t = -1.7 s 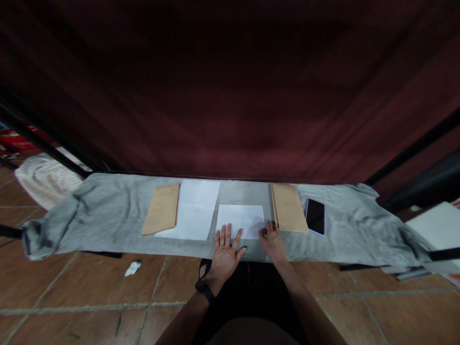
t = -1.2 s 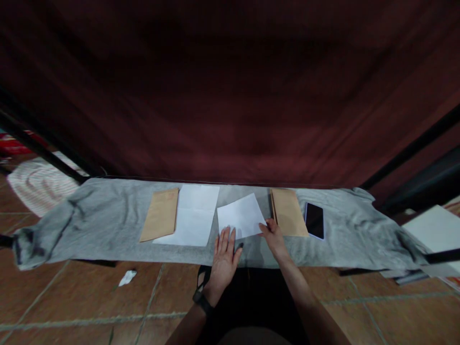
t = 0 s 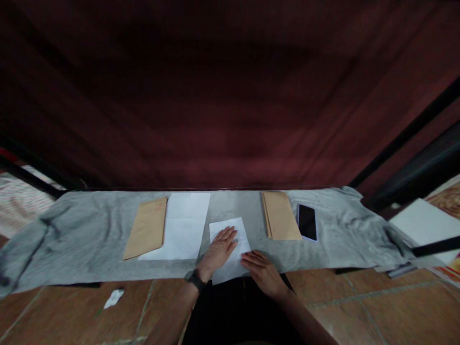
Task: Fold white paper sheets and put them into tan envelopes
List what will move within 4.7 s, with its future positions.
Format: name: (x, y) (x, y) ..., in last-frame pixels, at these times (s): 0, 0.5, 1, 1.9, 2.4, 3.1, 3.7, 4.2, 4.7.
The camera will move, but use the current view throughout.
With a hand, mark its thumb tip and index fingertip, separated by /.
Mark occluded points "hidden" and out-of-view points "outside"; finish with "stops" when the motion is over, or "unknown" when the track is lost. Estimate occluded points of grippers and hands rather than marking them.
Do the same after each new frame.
folded white paper sheet: (231, 249) (229, 248) (229, 249) (230, 244) (230, 244) (229, 237) stops
left hand: (237, 243)/(239, 233) (211, 285)/(217, 259) (205, 273)/(221, 264) (218, 261)/(220, 257) (224, 263)/(224, 258) (218, 241)/(217, 242) (216, 238)/(212, 231) (215, 238)/(215, 231) (216, 237)/(216, 231)
right hand: (252, 271)/(238, 265) (257, 271)/(238, 263) (259, 267)/(242, 256) (249, 252)/(246, 253) (248, 256)/(242, 254) (246, 241)/(245, 237) (245, 237)/(246, 229) (244, 236)/(245, 229) (231, 239)/(234, 226)

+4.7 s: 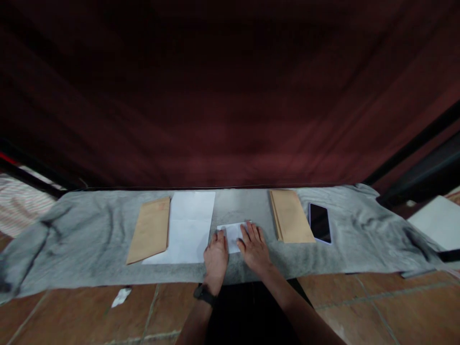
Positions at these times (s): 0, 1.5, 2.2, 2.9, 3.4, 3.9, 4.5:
folded white paper sheet: (234, 238) (235, 235) (235, 236) (236, 237) (237, 237) (231, 221) (237, 243)
left hand: (223, 239)/(223, 233) (233, 245)/(236, 229) (237, 242)/(232, 228) (238, 260)/(234, 242) (239, 261)/(238, 243) (220, 268)/(214, 249) (244, 253)/(243, 237)
right hand: (239, 241)/(241, 227) (237, 240)/(236, 228) (245, 239)/(246, 225) (252, 242)/(253, 227) (244, 232)/(242, 221) (248, 225)/(242, 224) (251, 248)/(243, 239)

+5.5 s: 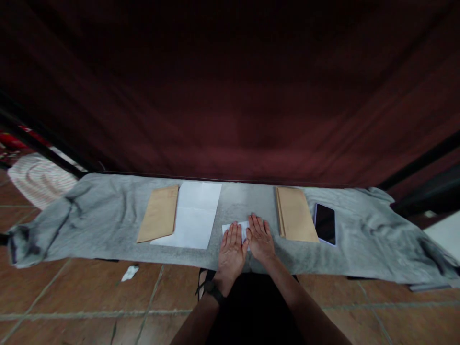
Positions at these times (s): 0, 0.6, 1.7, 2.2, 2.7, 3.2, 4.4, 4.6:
folded white paper sheet: (241, 235) (238, 236) (242, 239) (242, 238) (239, 237) (237, 211) (243, 235) (243, 236)
left hand: (244, 242)/(241, 227) (239, 243)/(231, 226) (245, 268)/(248, 245) (244, 264)/(247, 242) (243, 259)/(243, 236) (223, 242)/(217, 226) (238, 242)/(232, 225) (238, 243)/(230, 227)
right hand: (249, 232)/(249, 218) (249, 239)/(247, 224) (255, 249)/(258, 230) (255, 251)/(256, 233) (250, 229)/(245, 221) (255, 217)/(248, 217) (251, 239)/(254, 224) (251, 239)/(255, 224)

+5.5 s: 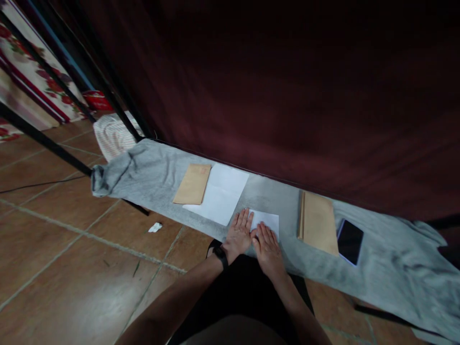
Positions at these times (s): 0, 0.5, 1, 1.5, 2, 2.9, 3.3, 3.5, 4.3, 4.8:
left hand: (254, 230)/(253, 213) (256, 231)/(256, 213) (256, 231)/(259, 215) (260, 232)/(266, 218) (269, 246)/(271, 228) (259, 239)/(260, 222) (264, 246)/(265, 227) (259, 244)/(259, 225) (253, 242)/(258, 226) (276, 240)/(278, 223)
right hand: (256, 241)/(257, 226) (266, 247)/(272, 230) (270, 248)/(276, 232) (270, 247)/(276, 231) (271, 247)/(275, 231) (270, 245)/(276, 230) (271, 245)/(276, 230) (270, 245)/(276, 230) (265, 245)/(271, 229) (272, 247)/(272, 230)

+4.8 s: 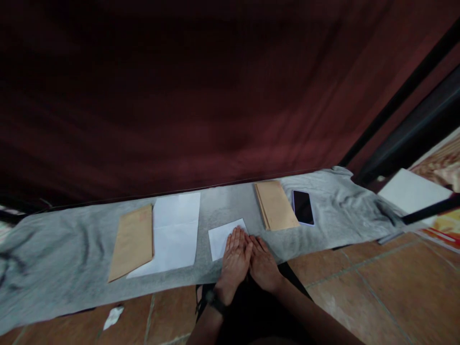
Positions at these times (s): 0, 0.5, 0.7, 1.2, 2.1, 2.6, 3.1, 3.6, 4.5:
folded white paper sheet: (228, 239) (228, 237) (227, 237) (227, 238) (229, 226) (229, 240) (232, 235) stops
left hand: (248, 248)/(244, 230) (227, 246)/(223, 230) (226, 247)/(223, 230) (226, 247)/(222, 230) (221, 223)/(218, 216) (221, 240)/(220, 233) (220, 241)/(214, 231) unknown
right hand: (247, 258)/(240, 241) (243, 252)/(239, 238) (237, 246)/(233, 234) (243, 234)/(239, 221) (235, 230)/(227, 226) (239, 244)/(235, 229) (249, 230)/(245, 229) (246, 240)/(240, 227) (240, 246)/(234, 234)

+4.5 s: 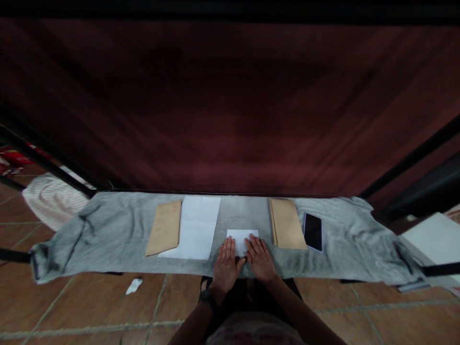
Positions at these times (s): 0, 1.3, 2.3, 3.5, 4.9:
left hand: (242, 259)/(235, 240) (234, 269)/(236, 251) (237, 261)/(239, 245) (235, 245)/(234, 230) (235, 256)/(232, 239)
right hand: (249, 253)/(245, 241) (253, 265)/(252, 248) (252, 264)/(251, 247) (248, 246)/(254, 232) (245, 261)/(244, 245)

